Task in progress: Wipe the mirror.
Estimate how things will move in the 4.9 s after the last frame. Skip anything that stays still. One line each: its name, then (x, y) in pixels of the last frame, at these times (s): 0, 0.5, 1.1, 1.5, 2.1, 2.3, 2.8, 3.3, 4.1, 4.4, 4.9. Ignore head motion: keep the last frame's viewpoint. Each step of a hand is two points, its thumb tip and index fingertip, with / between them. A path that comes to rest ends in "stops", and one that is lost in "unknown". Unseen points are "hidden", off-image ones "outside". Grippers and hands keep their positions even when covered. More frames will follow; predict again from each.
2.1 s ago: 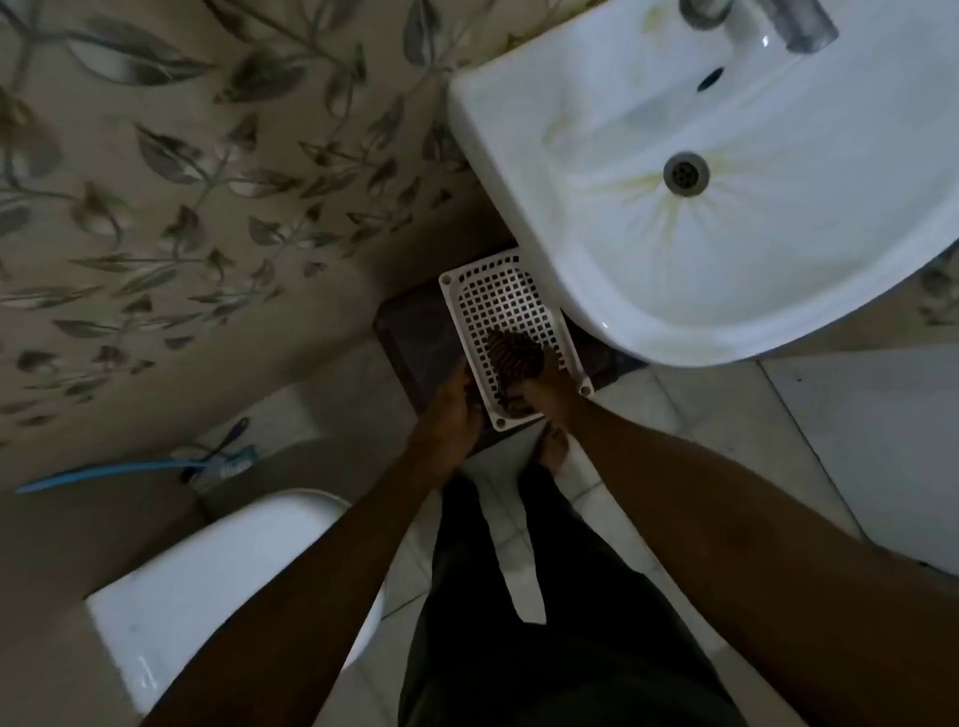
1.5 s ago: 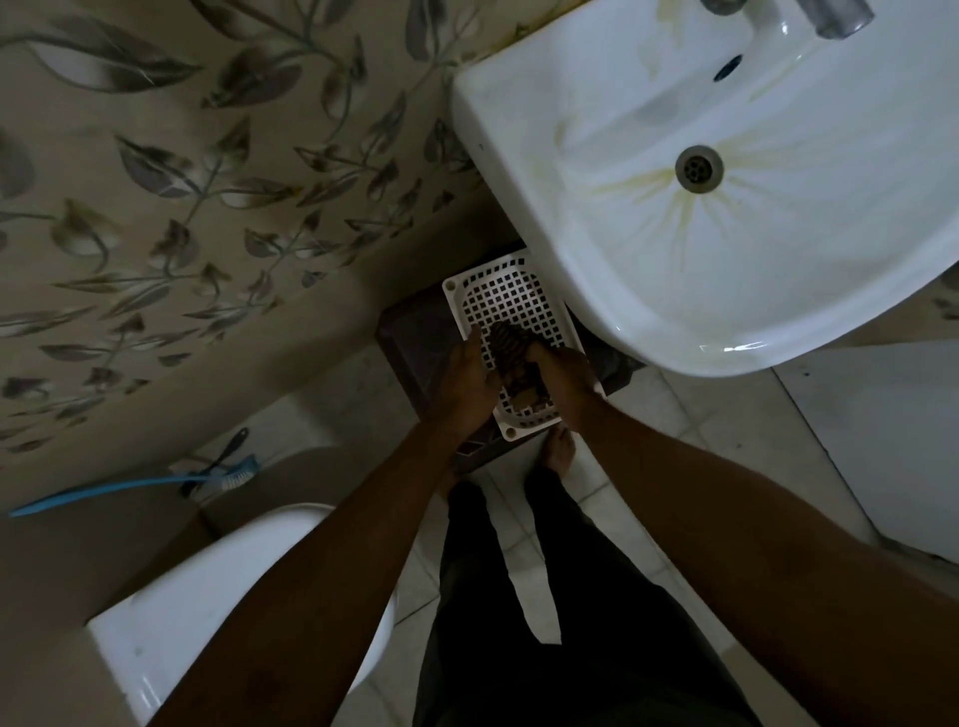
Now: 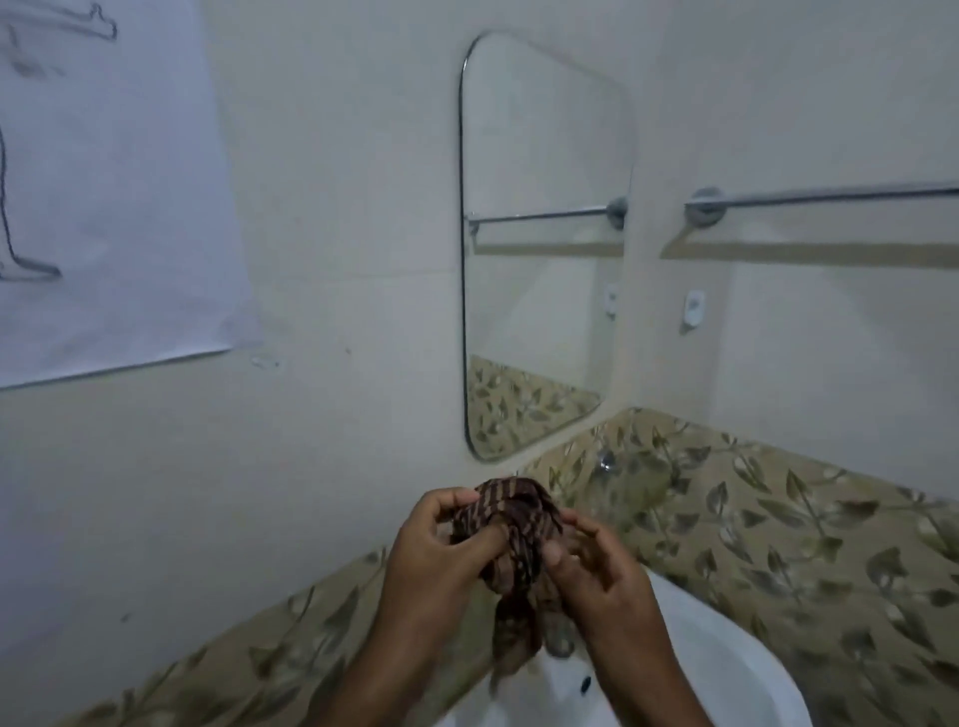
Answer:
brown patterned rag: (514, 537) (566, 324) (519, 225) (506, 230) (497, 193) (499, 125) (496, 137) (484, 187) (596, 129) (548, 115) (589, 111)
left hand: (518, 525)/(485, 502) (541, 321)/(558, 329) (469, 158)/(481, 137) (471, 161)/(476, 137) (463, 147)/(474, 128) (463, 146)/(473, 100) (461, 144)/(472, 73) (467, 143)/(469, 76) (523, 131)/(536, 90) (530, 143)/(537, 101) (538, 153)/(532, 82)
right hand: (540, 553)/(544, 515) (554, 325)/(586, 283) (508, 230)/(529, 192) (513, 241)/(534, 190) (494, 207)/(507, 158) (498, 136)/(515, 84) (500, 144)/(518, 93) (481, 203)/(490, 150) (602, 118)/(616, 96) (554, 117)/(570, 73) (595, 103)/(609, 76)

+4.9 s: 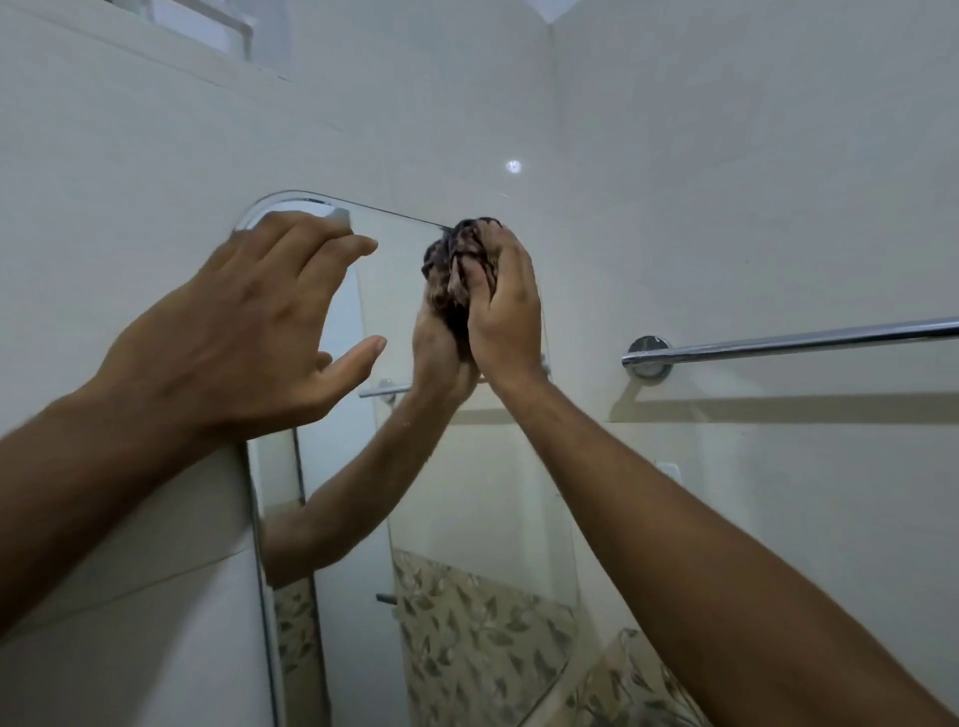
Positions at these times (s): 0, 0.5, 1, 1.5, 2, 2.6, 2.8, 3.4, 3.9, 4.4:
brown patterned rag: (470, 270) (502, 307) (513, 318) (523, 342) (540, 347) (389, 348) (409, 347) (316, 264) (326, 389) (320, 428)
left hand: (374, 339)/(358, 245) (373, 337)/(358, 233) (375, 342)/(357, 237) (374, 346)/(358, 237) (372, 346)/(356, 237) (315, 309)/(346, 231) (298, 300)/(339, 225) (276, 270)/(308, 194) (289, 290)/(331, 260) (301, 294)/(332, 253)
right hand: (473, 260)/(488, 230) (502, 299)/(519, 275) (520, 310)/(533, 292) (529, 335)/(542, 316) (544, 339)/(556, 322) (387, 360)/(401, 298) (415, 358)/(428, 299) (302, 297)/(329, 231) (328, 393)/(337, 322) (331, 429)/(341, 349)

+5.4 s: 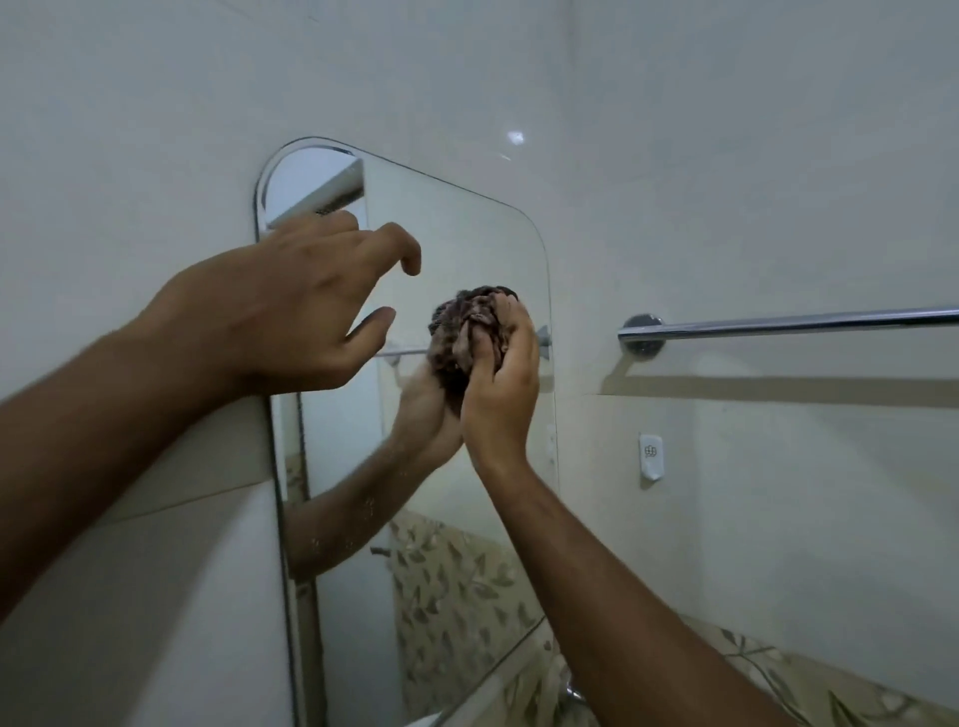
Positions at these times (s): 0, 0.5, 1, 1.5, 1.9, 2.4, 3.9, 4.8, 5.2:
brown patterned rag: (479, 333) (524, 343) (523, 356) (533, 368) (504, 360) (488, 367) (296, 530) (332, 726) outside
left hand: (391, 311)/(411, 268) (383, 317)/(411, 271) (376, 317)/(396, 307) (386, 315)/(402, 299) (381, 313)/(403, 292) (375, 306)/(406, 282) (340, 282)/(397, 252) (358, 501)/(336, 481) (348, 502)/(326, 481)
right hand: (483, 326)/(504, 293) (528, 335)/(545, 312) (526, 351)/(544, 329) (538, 359)/(552, 337) (506, 356)/(530, 323) (495, 369)/(517, 332) (321, 543)/(333, 471) outside/(367, 665) outside/(379, 707)

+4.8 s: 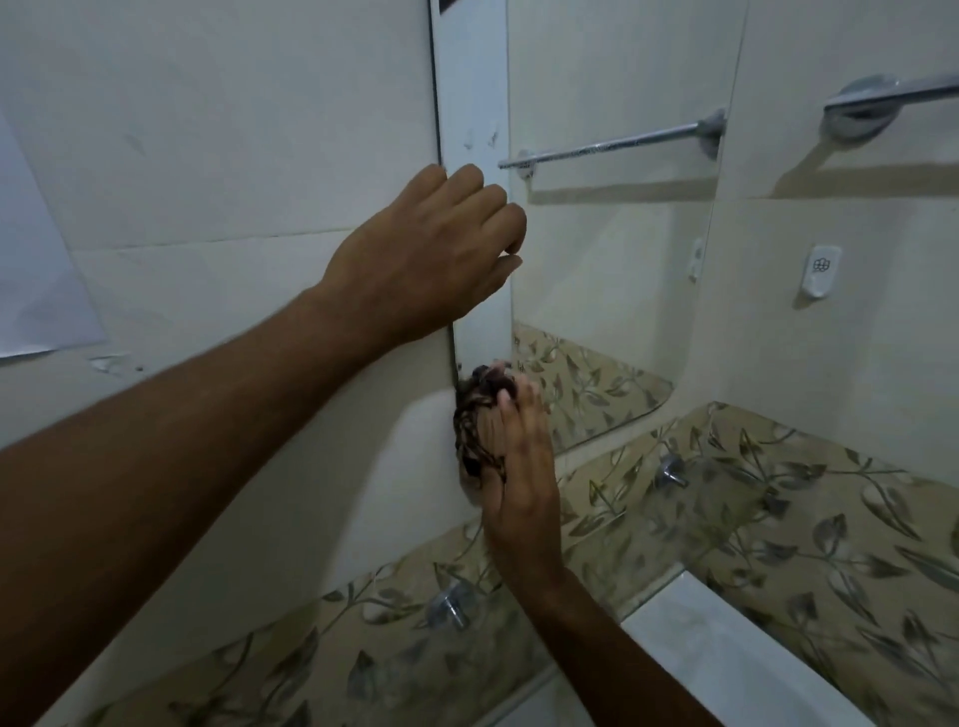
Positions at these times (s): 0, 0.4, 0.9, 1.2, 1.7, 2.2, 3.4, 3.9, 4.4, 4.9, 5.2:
brown patterned rag: (484, 424) (488, 454) (493, 410) (521, 298) (532, 334) (569, 262) (641, 207) (608, 312) (630, 330) (631, 355) (640, 374)
left hand: (513, 246)/(492, 233) (503, 249)/(484, 232) (504, 251)/(481, 241) (512, 242)/(487, 252) (546, 204)/(518, 222) (575, 162)/(545, 180) (654, 173)/(620, 193) (652, 223)/(616, 242) (652, 267)/(620, 278) (643, 288)/(616, 292) (620, 281)/(592, 288)
right hand: (497, 447)/(511, 387) (500, 475)/(518, 418) (503, 433)/(524, 378) (525, 315)/(547, 255) (545, 363)/(560, 297) (572, 276)/(594, 211) (648, 206)/(669, 157) (603, 287)/(631, 231) (630, 337)/(659, 296) (634, 362)/(660, 328) (639, 379)/(674, 353)

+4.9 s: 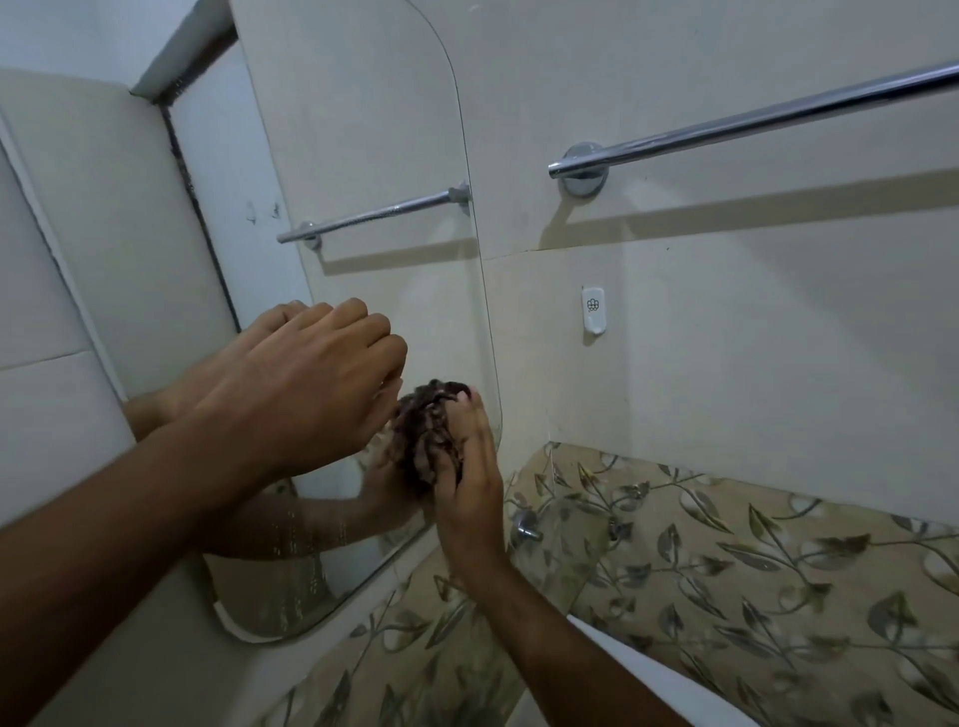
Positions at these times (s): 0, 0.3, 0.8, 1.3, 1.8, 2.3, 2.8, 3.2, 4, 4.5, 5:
brown patterned rag: (439, 430) (457, 446) (382, 404) (334, 396) (235, 383) (188, 498) (183, 506) (194, 514) (213, 380) (314, 440) (389, 481)
left hand: (405, 374)/(387, 378) (375, 372)/(357, 380) (360, 368)/(332, 384) (204, 295)/(177, 314) (99, 244)/(81, 269) (73, 238)/(60, 267) (90, 261)/(74, 273) (105, 277)/(77, 277) (169, 288)/(110, 289) (297, 476)/(266, 478) (346, 496)/(316, 501)
right hand: (442, 439)/(463, 394) (456, 452)/(486, 415) (380, 417)/(399, 362) (340, 415)/(357, 345) (261, 398)/(255, 325) (230, 500)/(185, 438) (213, 510)/(209, 437) (217, 520)/(223, 445) (223, 414)/(237, 326) (297, 466)/(329, 400) (393, 491)/(420, 444)

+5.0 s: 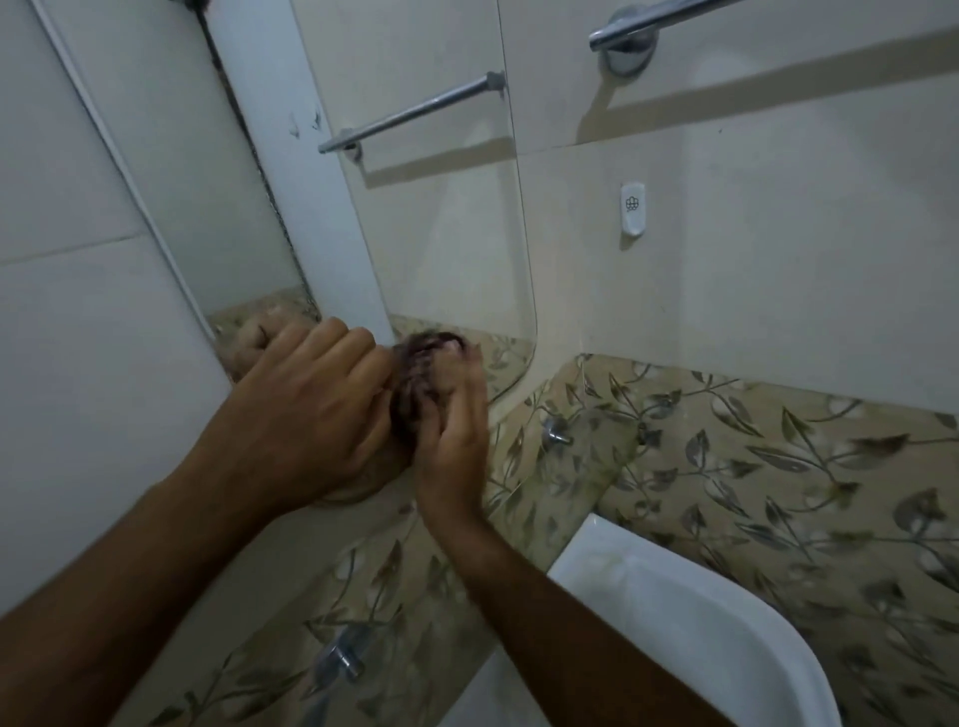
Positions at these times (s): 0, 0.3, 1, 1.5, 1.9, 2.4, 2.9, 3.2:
brown patterned rag: (429, 379) (502, 359) (447, 430) (255, 311) (233, 249) (176, 215) outside outside
left hand: (392, 380)/(365, 387) (439, 389)/(418, 399) (394, 374)/(388, 374) (211, 264)/(202, 276) (179, 224)/(171, 239) (23, 132)/(51, 170) (14, 126)/(5, 22) (8, 125)/(14, 34)
right hand: (433, 388)/(457, 345) (501, 353)/(529, 336) (432, 442)/(476, 402) (268, 343)/(257, 261) (245, 299)/(218, 213) (205, 245)/(176, 143) outside outside

